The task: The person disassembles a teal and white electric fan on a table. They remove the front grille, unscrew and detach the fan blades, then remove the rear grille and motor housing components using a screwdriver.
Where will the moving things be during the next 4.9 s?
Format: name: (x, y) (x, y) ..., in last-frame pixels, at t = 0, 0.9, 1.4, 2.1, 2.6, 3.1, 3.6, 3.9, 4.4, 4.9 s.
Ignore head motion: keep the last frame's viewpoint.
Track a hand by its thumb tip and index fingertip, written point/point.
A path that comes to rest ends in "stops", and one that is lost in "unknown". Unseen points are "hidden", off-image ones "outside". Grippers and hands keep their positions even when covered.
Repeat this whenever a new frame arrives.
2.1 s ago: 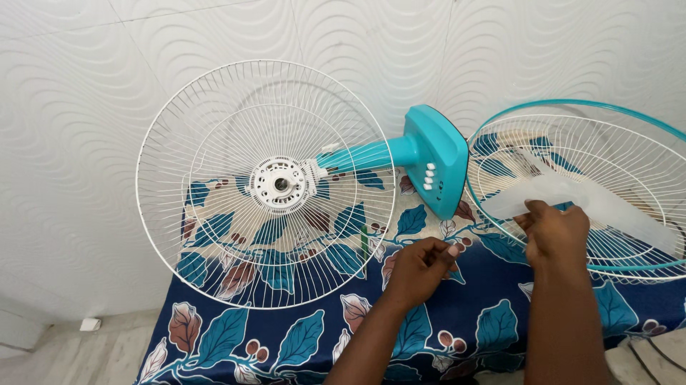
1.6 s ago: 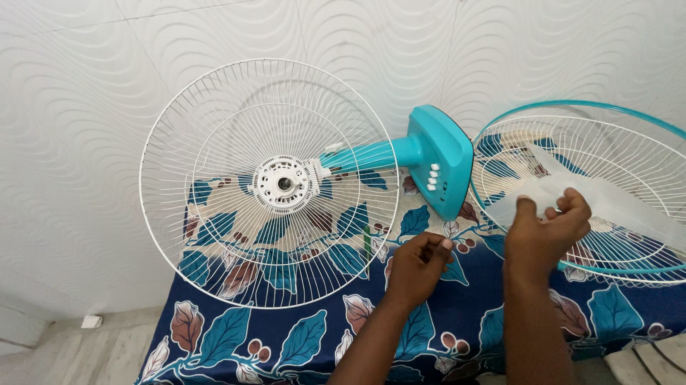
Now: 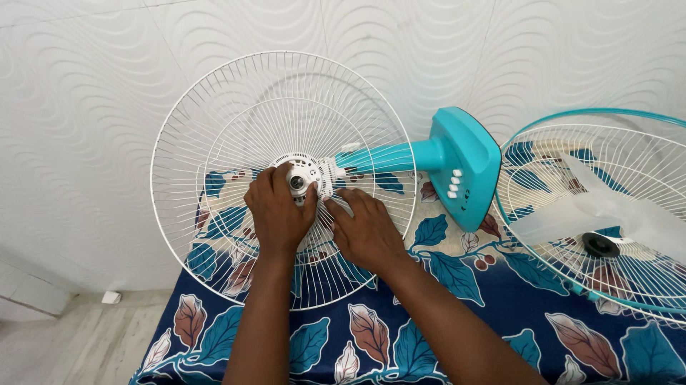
left hand: (314, 185)/(286, 165) (302, 185)/(278, 170) (302, 183)/(278, 173) (302, 186)/(280, 194) (301, 188)/(282, 166) (299, 187)/(276, 188) (299, 189)/(279, 171) stops
right hand: (336, 227)/(329, 199) (311, 201)/(308, 172) (299, 196)/(304, 170) (309, 192)/(311, 178) (309, 195)/(309, 181) (310, 196)/(306, 172) (310, 196)/(310, 179) stops

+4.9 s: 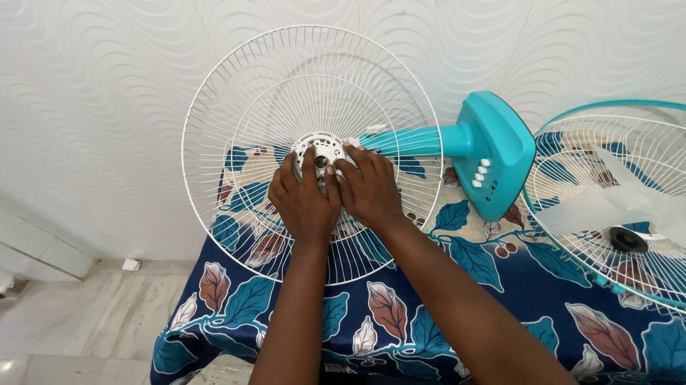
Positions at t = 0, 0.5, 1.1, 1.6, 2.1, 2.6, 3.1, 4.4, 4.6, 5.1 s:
left hand: (329, 170)/(309, 150) (329, 170)/(311, 149) (328, 171)/(309, 151) (328, 170)/(303, 156) (327, 170)/(302, 158) (328, 170)/(302, 163) (329, 171)/(309, 173) (330, 172)/(311, 157) (329, 170)/(306, 161) (329, 172)/(305, 155)

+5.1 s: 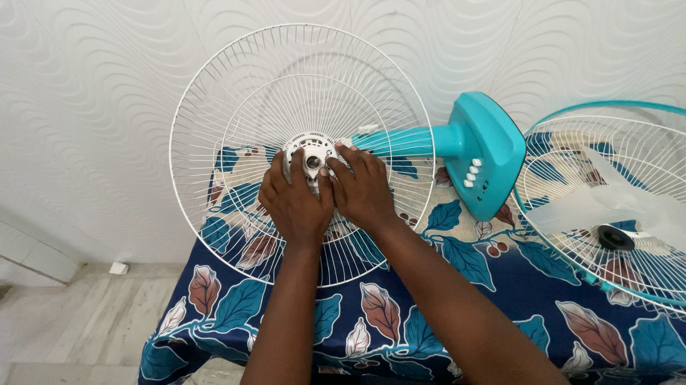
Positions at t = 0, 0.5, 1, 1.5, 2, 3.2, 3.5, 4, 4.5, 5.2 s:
left hand: (321, 171)/(296, 154) (322, 172)/(297, 159) (321, 171)/(294, 163) (319, 170)/(298, 157) (319, 171)/(299, 169) (321, 172)/(294, 159) (321, 173)/(299, 173) (321, 172)/(294, 161) (320, 173)/(293, 155) (321, 173)/(293, 162)

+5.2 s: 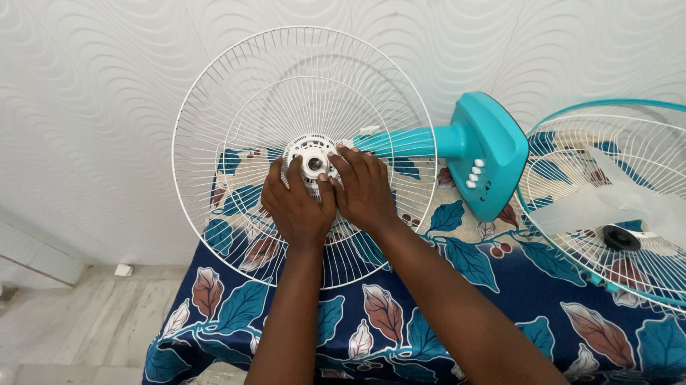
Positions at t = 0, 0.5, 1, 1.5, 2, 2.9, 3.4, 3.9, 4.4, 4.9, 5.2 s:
left hand: (322, 175)/(294, 164) (322, 175)/(292, 161) (321, 175)/(295, 161) (322, 176)/(299, 179) (325, 176)/(296, 171) (326, 177)/(303, 176) (327, 176)/(295, 163) (329, 176)/(295, 160) (329, 177)/(299, 171) (330, 175)/(303, 175) (332, 173)/(296, 160)

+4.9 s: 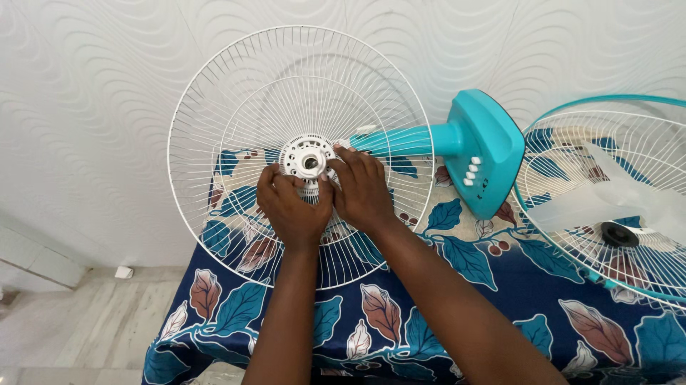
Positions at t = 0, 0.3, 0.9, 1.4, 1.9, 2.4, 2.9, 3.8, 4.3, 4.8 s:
white wire rear fan grille: (307, 160) (307, 160) (309, 167) (313, 177) (315, 186) (319, 193) (332, 200) (329, 199) (321, 199) (315, 195)
white plastic lock nut: (310, 163) (311, 163) (318, 168) (323, 188) (356, 192) (450, 198) (578, 211) (606, 244) stops
left hand: (325, 176)/(298, 176) (327, 174)/(290, 162) (338, 178)/(298, 159) (343, 201)/(306, 182) (364, 214)/(341, 181) (374, 212)/(362, 189) (474, 232)/(474, 210) (469, 232)/(464, 208) (421, 220)/(412, 201) (210, 219)/(157, 229)
right hand: (329, 180)/(330, 159) (331, 179)/(330, 158) (343, 183)/(345, 152) (350, 195)/(351, 172) (359, 195)/(359, 189) (460, 198)/(467, 185) (597, 210)/(605, 200) (635, 235)/(636, 240) (473, 215)/(478, 210) (436, 209)/(430, 201)

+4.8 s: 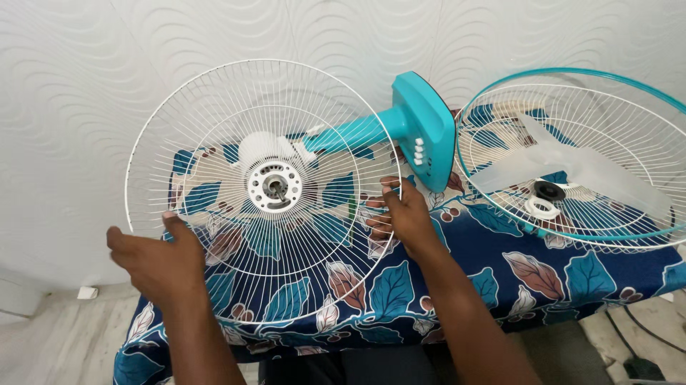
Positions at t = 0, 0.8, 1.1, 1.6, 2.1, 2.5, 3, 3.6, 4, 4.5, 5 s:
white wire rear fan grille: (272, 187) (279, 192) (287, 182) (307, 187) (319, 189) (363, 192) (456, 185) (553, 159) (592, 164) (576, 157) (583, 161)
left hand: (168, 218)/(115, 233) (155, 230)/(176, 230) (145, 216)/(167, 216) (169, 212)/(189, 212) (190, 213)/(209, 216) (222, 206)/(247, 206) (308, 175)/(325, 171) (370, 167)/(384, 165) (371, 173)/(380, 170) (342, 174)/(343, 167) (281, 178)/(272, 173)
right hand: (386, 190)/(382, 184) (416, 133)/(451, 107) (405, 132)/(439, 109) (404, 159)/(426, 140) (476, 175)/(454, 150) (517, 192)/(506, 155) (628, 220)/(619, 182) outside outside outside (461, 226)/(466, 224)

